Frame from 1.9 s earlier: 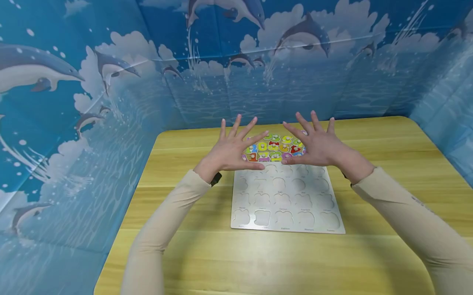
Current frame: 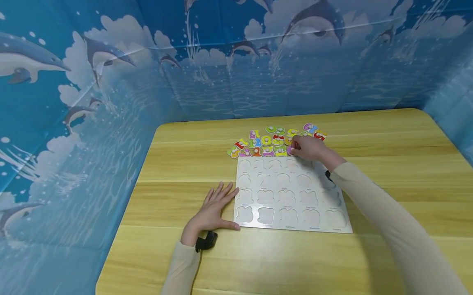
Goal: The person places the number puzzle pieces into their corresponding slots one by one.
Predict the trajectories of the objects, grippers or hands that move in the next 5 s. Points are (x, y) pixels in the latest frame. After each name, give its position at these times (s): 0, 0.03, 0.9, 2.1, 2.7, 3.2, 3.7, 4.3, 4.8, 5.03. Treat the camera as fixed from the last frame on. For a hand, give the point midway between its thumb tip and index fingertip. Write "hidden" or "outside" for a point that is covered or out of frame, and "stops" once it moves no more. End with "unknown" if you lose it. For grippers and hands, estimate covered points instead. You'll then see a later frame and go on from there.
pink number 0 piece: (291, 152) (291, 152) (245, 164) stops
orange-red number 1 piece: (256, 152) (256, 152) (256, 152) (256, 152) (256, 152) (256, 152) (256, 152) (261, 164) stops
right hand: (299, 151) (299, 150) (254, 163) (253, 166) (265, 152) (263, 153) (264, 151) (267, 163) stops

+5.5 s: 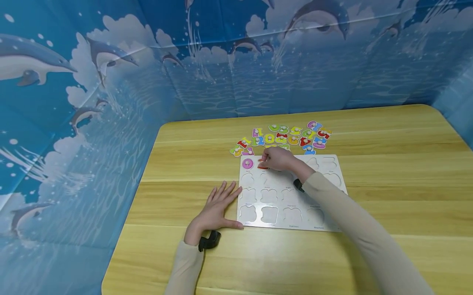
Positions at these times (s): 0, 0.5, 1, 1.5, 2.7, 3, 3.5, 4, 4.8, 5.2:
blue number 2 piece: (310, 150) (310, 150) (309, 151) (309, 152) (285, 158) (279, 162) stops
right hand: (269, 165) (272, 161) (301, 146) (316, 149) (294, 158) (287, 163) (285, 165) (285, 165) (291, 138) (291, 131)

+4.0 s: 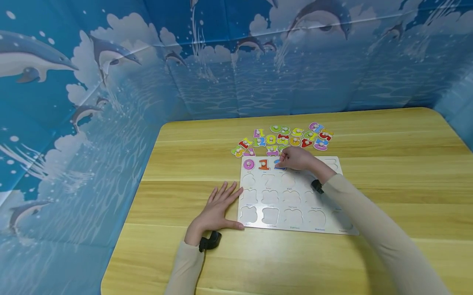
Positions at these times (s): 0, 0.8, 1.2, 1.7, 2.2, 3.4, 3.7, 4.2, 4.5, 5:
green number 3 piece: (285, 131) (285, 131) (284, 131) (284, 131) (285, 129) (295, 165) stops
right hand: (287, 166) (293, 138) (293, 131) (292, 131) (295, 129) (304, 165) stops

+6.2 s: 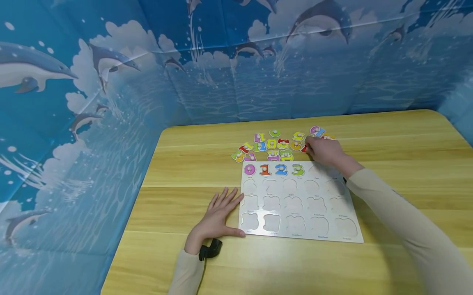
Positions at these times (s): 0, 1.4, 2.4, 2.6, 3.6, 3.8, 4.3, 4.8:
red number 4 piece: (305, 148) (313, 170) stops
right hand: (315, 150) (323, 170) (322, 170) (322, 170) (308, 136) (307, 136) (306, 136) (312, 137)

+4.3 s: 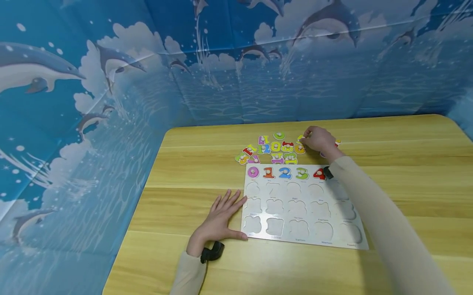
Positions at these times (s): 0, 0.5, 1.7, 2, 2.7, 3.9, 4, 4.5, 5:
yellow number 5 piece: (302, 139) (307, 139) (336, 173) (336, 173) (336, 174) hidden hidden hidden (336, 173)
orange number 6 piece: (300, 148) (300, 148) (300, 148) (300, 148) (300, 148) (299, 150) (299, 150) (286, 158) (258, 187)
right hand: (311, 139) (317, 140) (346, 174) (345, 174) (345, 175) (308, 149) (307, 149) (293, 157) (267, 185)

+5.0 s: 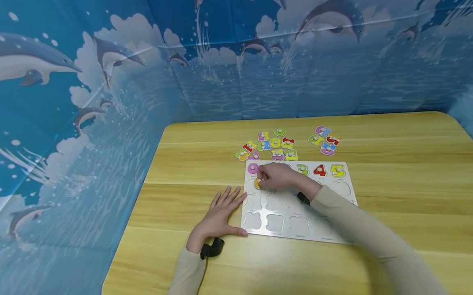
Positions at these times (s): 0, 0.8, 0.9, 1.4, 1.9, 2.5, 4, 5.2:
pink number 7 piece: (254, 156) (254, 156) (254, 156) (254, 156) (254, 156) (254, 156) (253, 155) (266, 169)
right hand: (267, 182) (260, 184) (260, 184) (261, 185) (261, 185) (261, 185) (262, 160) (277, 170)

